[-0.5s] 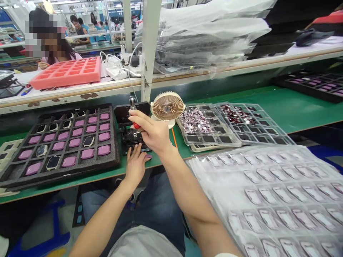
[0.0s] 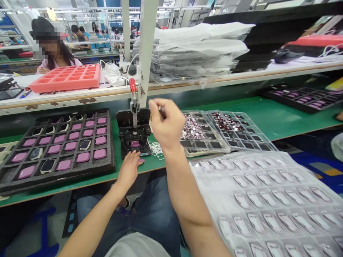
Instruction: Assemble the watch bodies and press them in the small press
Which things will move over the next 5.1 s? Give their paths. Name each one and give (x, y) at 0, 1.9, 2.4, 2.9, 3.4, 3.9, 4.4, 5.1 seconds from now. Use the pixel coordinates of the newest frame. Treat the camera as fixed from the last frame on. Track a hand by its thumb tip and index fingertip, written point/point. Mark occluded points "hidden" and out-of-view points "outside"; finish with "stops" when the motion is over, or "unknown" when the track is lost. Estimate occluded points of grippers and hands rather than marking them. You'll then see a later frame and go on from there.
purple smartwatch body: (140, 161) hidden hidden hidden (131, 145) hidden hidden hidden
purple smartwatch body: (135, 143) (135, 148) (122, 135) (111, 123) (102, 114) stops
black tweezers: (161, 111) (142, 155) (137, 133) (131, 110) (124, 87) hidden hidden (155, 179)
red-handled press lever: (133, 86) (133, 86) (133, 86) (133, 86) (132, 87) (133, 123) stops
left hand: (139, 161)/(143, 161) (141, 148)/(139, 143) (139, 149)/(140, 143) (138, 153)/(138, 143) (133, 160)/(136, 151) (79, 152)/(87, 148) (98, 115)/(95, 112) (76, 114)/(80, 113)
right hand: (152, 110)/(148, 104) (134, 151)/(132, 146) (84, 119)/(88, 113) (88, 117)/(94, 114) (123, 89)/(129, 89) (130, 133)/(130, 130) (143, 164)/(145, 174) (162, 164)/(156, 173)

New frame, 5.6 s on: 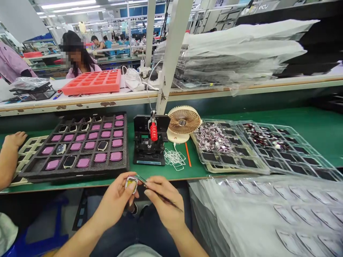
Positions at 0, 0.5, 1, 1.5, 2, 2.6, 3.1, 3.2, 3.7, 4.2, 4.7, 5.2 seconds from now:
smartwatch body with yellow-edged battery: (131, 184) (133, 188) (137, 190) (143, 193) (144, 193) (143, 201) (144, 201) (144, 201) (144, 188) (142, 184) (143, 186) (144, 193)
black tweezers: (158, 193) (158, 207) (161, 209) (183, 162) (225, 162) hidden hidden hidden (218, 152) (198, 167) (177, 182) (155, 198)
left hand: (135, 181)/(137, 174) (137, 186)/(138, 176) (134, 183)/(141, 178) (143, 187)/(148, 183) (142, 189)/(144, 181) (141, 196)/(143, 190) (142, 196)/(145, 190) (143, 196)/(145, 190) (139, 184)/(141, 180) (141, 186)/(136, 176) (143, 190)/(138, 181) (142, 198)/(139, 186)
right hand: (148, 191)/(146, 185) (143, 198)/(140, 192) (148, 199)/(146, 196) (179, 158)/(178, 156) (217, 153)/(204, 156) (209, 147)/(214, 146) (208, 145)/(214, 144) (207, 145)/(213, 144) (200, 151)/(197, 151) (150, 196)/(146, 193) (150, 196)/(147, 194) (144, 202)/(146, 186)

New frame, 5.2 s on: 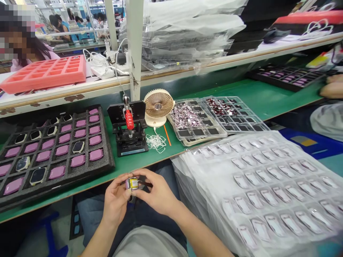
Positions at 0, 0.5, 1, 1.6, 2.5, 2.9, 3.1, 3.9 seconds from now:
smartwatch body with yellow-edged battery: (132, 183) (151, 194) (162, 205) (154, 207) (143, 199) (142, 194) (142, 195) (137, 164)
purple watch back cover: hidden hidden hidden (157, 197) (146, 197) (143, 192) (143, 194) (137, 163)
black tweezers: (144, 184) (230, 214) (253, 207) (173, 195) (164, 221) (158, 215) (158, 200) (158, 146)
left hand: (131, 189)/(126, 178) (147, 190)/(148, 183) (159, 199)/(161, 193) (150, 205)/(156, 196) (144, 207)/(142, 188) (140, 193)/(140, 183) (139, 192)/(138, 184) (135, 166)/(141, 160)
right hand: (134, 192)/(133, 176) (219, 211)/(212, 204) (247, 209)/(248, 210) (161, 194)/(161, 201) (150, 208)/(145, 204) (149, 202)/(146, 191) (146, 202)/(146, 201) (146, 143)/(144, 142)

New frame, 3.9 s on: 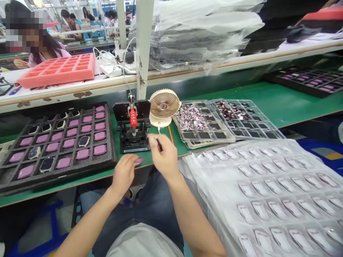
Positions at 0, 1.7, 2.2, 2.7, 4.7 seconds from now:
purple smartwatch body: hidden (144, 146) (111, 125) (88, 110) (88, 110)
black tweezers: (159, 145) (149, 156) (116, 131) (80, 104) hidden
left hand: (136, 163)/(142, 157) (135, 147)/(138, 138) (142, 151)/(139, 139) unknown
right hand: (148, 141)/(146, 140) (143, 152)/(140, 141) (78, 114)/(82, 109) (82, 102)/(88, 103) unknown

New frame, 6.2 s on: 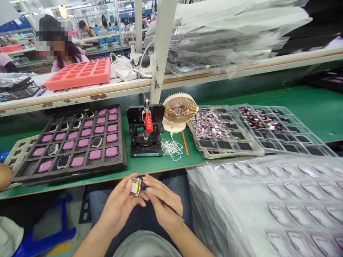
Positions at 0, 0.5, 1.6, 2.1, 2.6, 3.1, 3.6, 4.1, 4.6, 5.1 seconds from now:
smartwatch body with yellow-edged battery: (136, 186) (142, 192) (142, 200) (144, 190) (135, 180) (135, 182) (136, 182) (138, 188) (162, 199) (163, 210)
black tweezers: (165, 204) (185, 151) hidden (202, 153) (156, 187) (156, 186) (155, 189) (207, 202) (273, 218) (293, 192)
left hand: (134, 183)/(138, 175) (140, 186)/(146, 181) (141, 197)/(144, 188) (140, 185)/(144, 179) (134, 184)/(130, 173) (136, 190)/(130, 181) (135, 190)/(129, 182) (136, 193)/(133, 182) (159, 196)/(159, 188) (161, 206)/(162, 196)
right hand: (150, 193)/(148, 192) (180, 145)/(178, 144) (203, 127)/(208, 128) (191, 150)/(188, 148) (144, 186)/(144, 190) (143, 185)/(142, 189) (142, 186)/(142, 189) (143, 193)/(143, 187) (257, 208)/(250, 211) (287, 195)/(289, 197)

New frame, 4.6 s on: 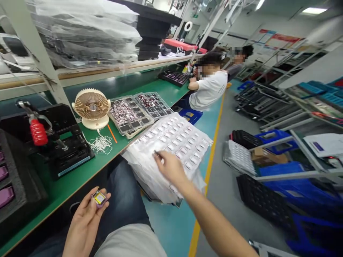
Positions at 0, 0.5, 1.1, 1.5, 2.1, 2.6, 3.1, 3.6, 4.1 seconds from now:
smartwatch body with yellow-edged battery: (100, 198) (103, 207) (103, 205) (92, 208) (80, 211) (80, 212) (82, 211) (85, 207) (86, 210)
purple watch back cover: hidden hidden (107, 188) (93, 192) (83, 208) (82, 210) (82, 210) (85, 206) (86, 209)
black tweezers: (159, 156) (164, 136) (119, 184) (102, 196) (104, 214) hidden hidden hidden (100, 189)
left hand: (95, 198)/(96, 188) (98, 205)/(101, 193) (102, 206)/(106, 192) (93, 210)/(95, 195) (86, 219)/(81, 199) (87, 220)/(76, 204) (78, 212)/(77, 203) (86, 212)/(80, 197) (79, 214)/(85, 202)
right hand: (153, 155)/(152, 159) (163, 139)/(164, 139) (110, 184)/(109, 191) (100, 197)/(94, 194) (93, 214)/(85, 210) (96, 215)/(82, 213) (87, 217)/(88, 209) (87, 205)/(98, 211) (85, 198)/(95, 210)

